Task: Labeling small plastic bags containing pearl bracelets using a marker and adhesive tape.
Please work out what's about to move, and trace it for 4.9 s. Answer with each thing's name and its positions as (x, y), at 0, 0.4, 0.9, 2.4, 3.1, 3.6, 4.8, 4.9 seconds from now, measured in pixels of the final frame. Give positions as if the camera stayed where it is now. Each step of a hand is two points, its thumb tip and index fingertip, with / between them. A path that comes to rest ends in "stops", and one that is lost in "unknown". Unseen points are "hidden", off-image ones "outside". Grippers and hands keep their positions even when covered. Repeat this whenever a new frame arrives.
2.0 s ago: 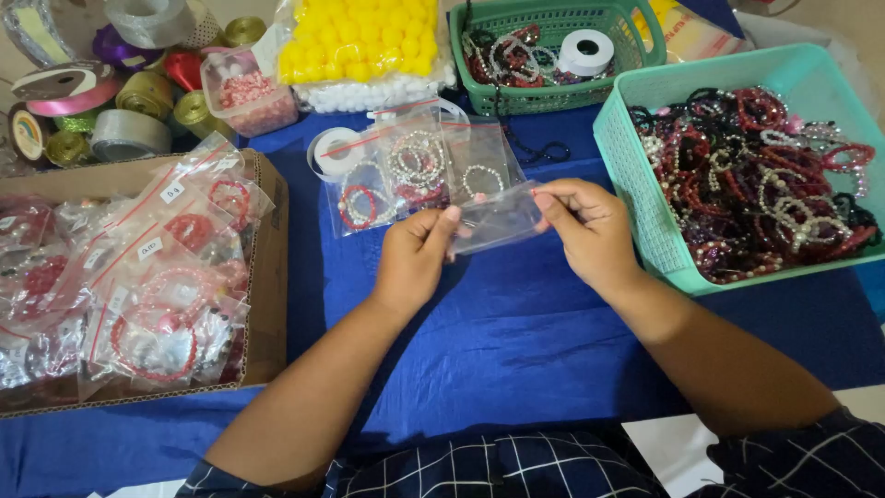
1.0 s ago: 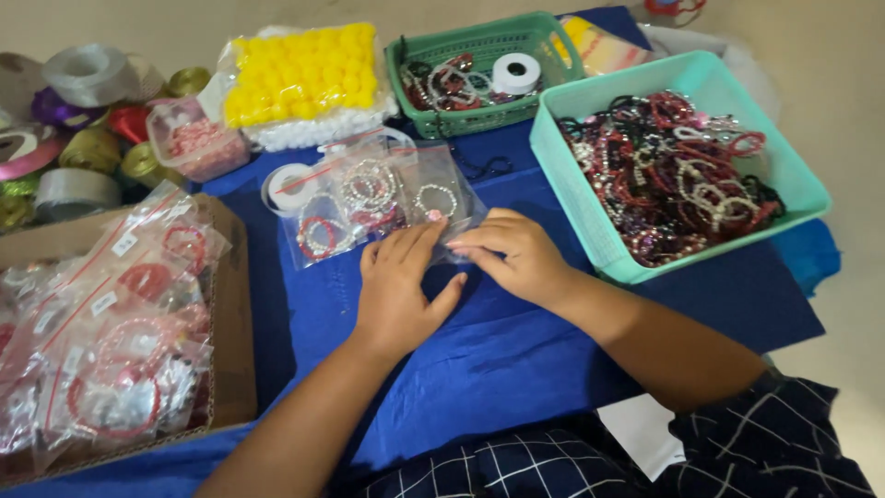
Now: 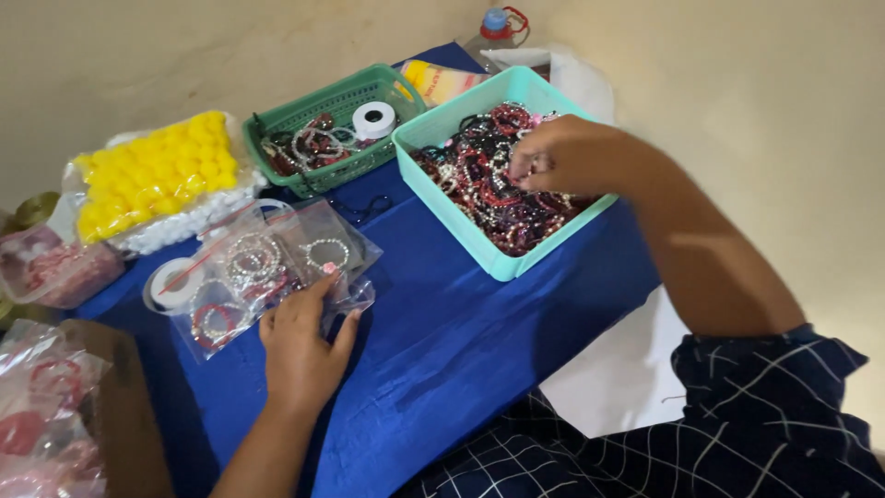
white pearl bracelet: hidden (562, 190) (555, 187) (373, 249) (356, 279) (345, 286) (352, 302) (352, 302)
left hand: (355, 319)/(329, 279) (353, 316)/(329, 279) (355, 315)/(331, 279) (349, 306)/(323, 266) (351, 313)/(321, 270) (351, 312)/(318, 269) (369, 333)/(360, 279) (367, 333)/(353, 278)
right hand: (524, 184)/(514, 172) (576, 189)/(563, 180) (560, 189)/(561, 185) (381, 222)/(381, 232) (363, 276)/(354, 273) (362, 282)/(352, 263) (369, 250)/(360, 249) (369, 251)/(359, 238)

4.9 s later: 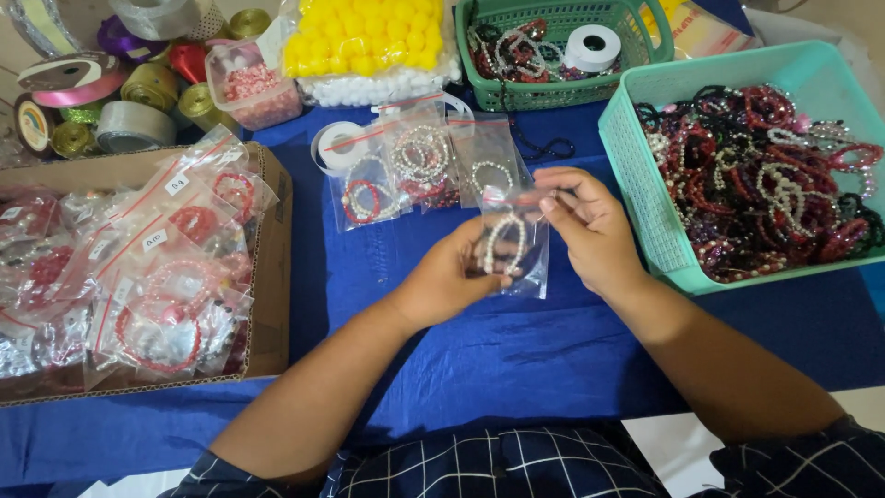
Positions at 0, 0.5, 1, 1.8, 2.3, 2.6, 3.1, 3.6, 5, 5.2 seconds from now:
small clear zip bag: (514, 252) (515, 260) (510, 271) (510, 286) (499, 263) (495, 268) (499, 264) (462, 235) (340, 218) (340, 218)
white pearl bracelet: (505, 246) (507, 273) (504, 286) (504, 298) (492, 280) (488, 278) (492, 278) (459, 261) hidden hidden
left hand: (506, 283)/(517, 223) (506, 252)/(507, 221) (483, 233)/(488, 232) (492, 245)/(495, 242) (474, 227)/(477, 228) (477, 232)/(480, 233) (470, 223)/(479, 222) (419, 191)/(436, 187) (471, 240)/(432, 177) (473, 241)/(430, 172)
right hand: (543, 203)/(540, 185) (534, 218)/(542, 179) (522, 229)/(527, 200) (513, 243)/(522, 216) (534, 222)/(553, 192) (530, 231)/(534, 205) (532, 224)/(528, 215) (489, 252)/(483, 228) (412, 117)/(406, 87) (417, 127)/(410, 118)

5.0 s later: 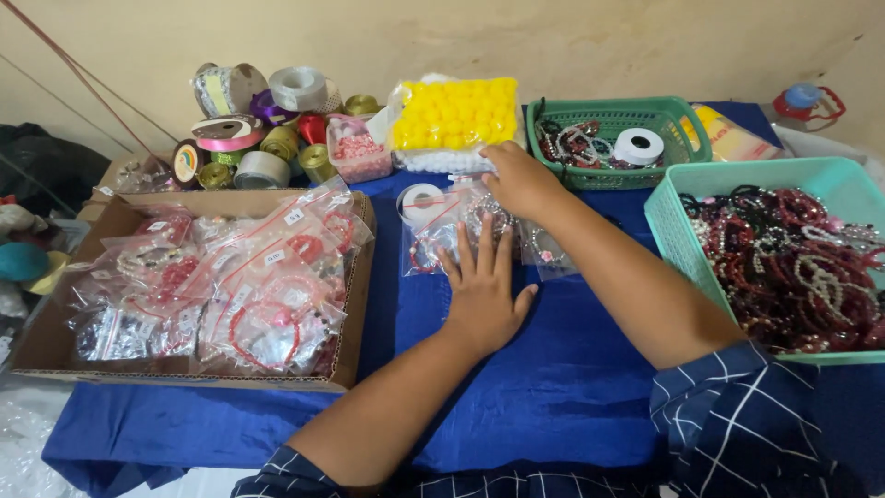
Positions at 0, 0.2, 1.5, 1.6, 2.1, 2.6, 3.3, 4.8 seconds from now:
white label tape roll: (422, 202) (422, 202) (422, 202) (422, 202) hidden hidden (580, 274) (561, 318)
black marker with white cap: hidden hidden (512, 200) (532, 197) (604, 278) (601, 277) (638, 271) (618, 325)
left hand: (535, 290)/(506, 230) (537, 291)/(505, 226) (540, 287)/(513, 235) (527, 269)/(513, 236) (433, 179)/(423, 170) (433, 177)/(421, 162) (559, 274)/(574, 247) (556, 340)/(555, 298)
right hand: (486, 178)/(483, 153) (488, 187)/(482, 179) (498, 202)/(512, 189) (510, 195)/(524, 195) (580, 268)/(571, 259) (580, 266)/(566, 258) (587, 285)/(614, 241) (574, 345)/(591, 307)

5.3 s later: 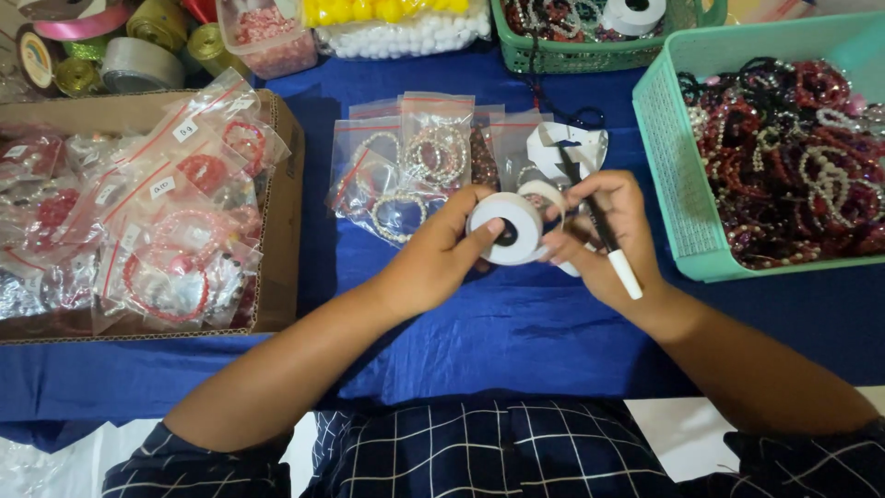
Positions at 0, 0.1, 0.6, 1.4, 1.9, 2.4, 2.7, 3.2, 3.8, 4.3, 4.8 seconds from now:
white label tape roll: (503, 230) (497, 242) (451, 254) (457, 261) (411, 228) (403, 243) stops
black marker with white cap: (599, 221) (612, 210) (571, 239) (587, 233) (608, 219) (566, 239) (588, 250) (609, 231) (588, 243) (582, 236) (602, 208)
left hand: (500, 228)/(505, 208) (495, 232)/(504, 217) (449, 247)/(447, 223) (464, 279)/(472, 199) (450, 273)/(443, 249) (506, 274)/(515, 247) (494, 297)/(531, 258) (465, 295)/(480, 256) (496, 285)/(509, 250) (495, 289)/(520, 263) (495, 290)/(510, 269)
right hand: (552, 240)/(583, 194) (564, 225)/(588, 182) (538, 254)/(546, 221) (572, 229)/(569, 213) (591, 209)/(584, 194) (532, 263)/(545, 220) (564, 268)/(559, 228) (571, 238)/(581, 211) (554, 255)/(563, 229) (556, 250)/(560, 228) (566, 212)/(542, 197)

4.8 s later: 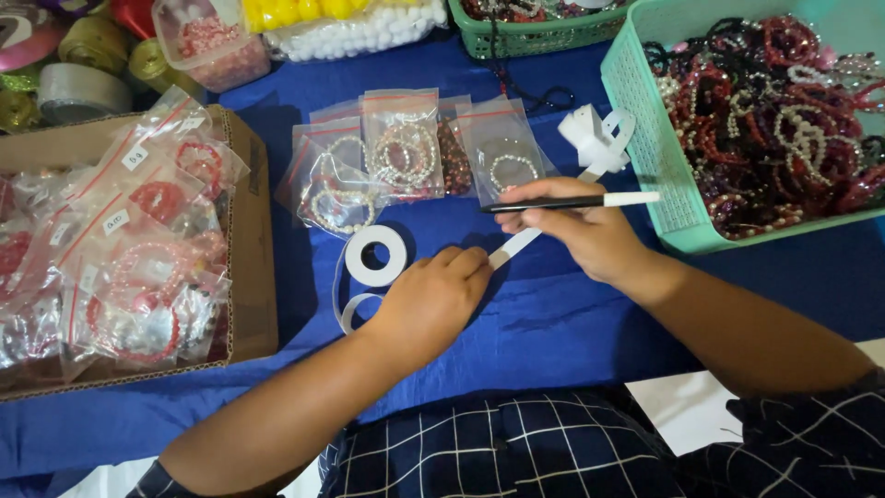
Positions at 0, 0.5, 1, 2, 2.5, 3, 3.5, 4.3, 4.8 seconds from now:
black marker with white cap: (570, 202) (581, 211) (556, 248) (573, 218) (569, 226) (592, 240) (516, 288) stops
left hand: (472, 294)/(485, 271) (469, 297)/(486, 271) (477, 281)/(490, 261) (468, 286)/(489, 259) (467, 285)/(487, 261) (469, 282)/(481, 256) (469, 275)/(475, 250) (479, 270)/(479, 258) (478, 268)/(487, 256)
right hand: (535, 209)/(509, 196) (531, 243)/(532, 238) (509, 255)/(505, 238) (519, 230)/(502, 222) (520, 247)/(515, 246) (529, 236)/(528, 232) (525, 243)/(514, 230) (496, 257)/(496, 245) (493, 271)/(494, 244)

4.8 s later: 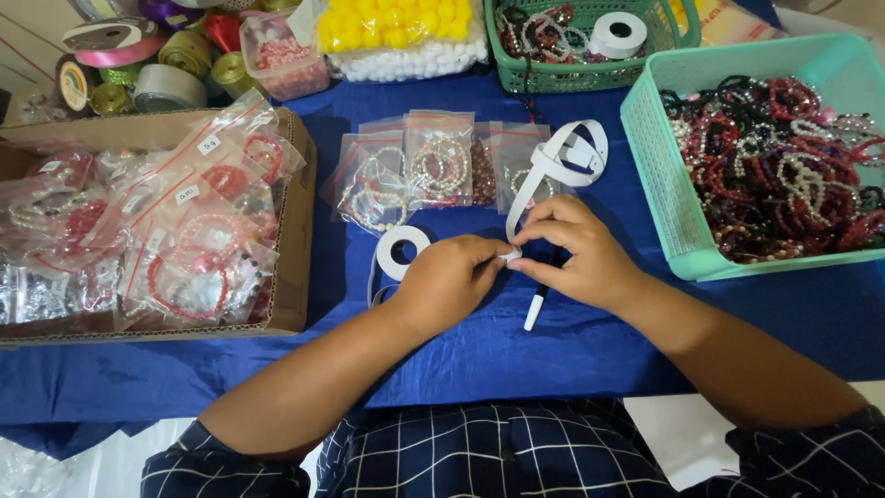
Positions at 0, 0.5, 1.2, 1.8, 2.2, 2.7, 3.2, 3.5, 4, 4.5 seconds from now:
zip bag of silvery pearl bracelets: (438, 158) (438, 158) (438, 158) (438, 158) (438, 158) (438, 158) (446, 155) (466, 162) (501, 222) (489, 231)
small white label sticker: (510, 256) (512, 257) (476, 142) (458, 127) (454, 132) (460, 134) (472, 125) (489, 144) (499, 175) (508, 205)
left hand: (504, 263)/(513, 254) (497, 265)/(510, 247) (497, 253)/(479, 205) (490, 216)/(453, 155) (489, 218)/(451, 152) (478, 213)/(458, 152) (464, 177)/(399, 97) (474, 166)/(435, 116) (505, 210)/(500, 214) (495, 215)/(498, 218)
right hand: (517, 269)/(520, 243) (529, 256)/(535, 248) (479, 145)/(480, 127) (454, 128)/(454, 124) (453, 137)/(453, 128) (462, 128)/(453, 101) (469, 122)/(471, 114) (491, 130)/(486, 120) (521, 193)/(519, 177) (524, 203)/(523, 183)

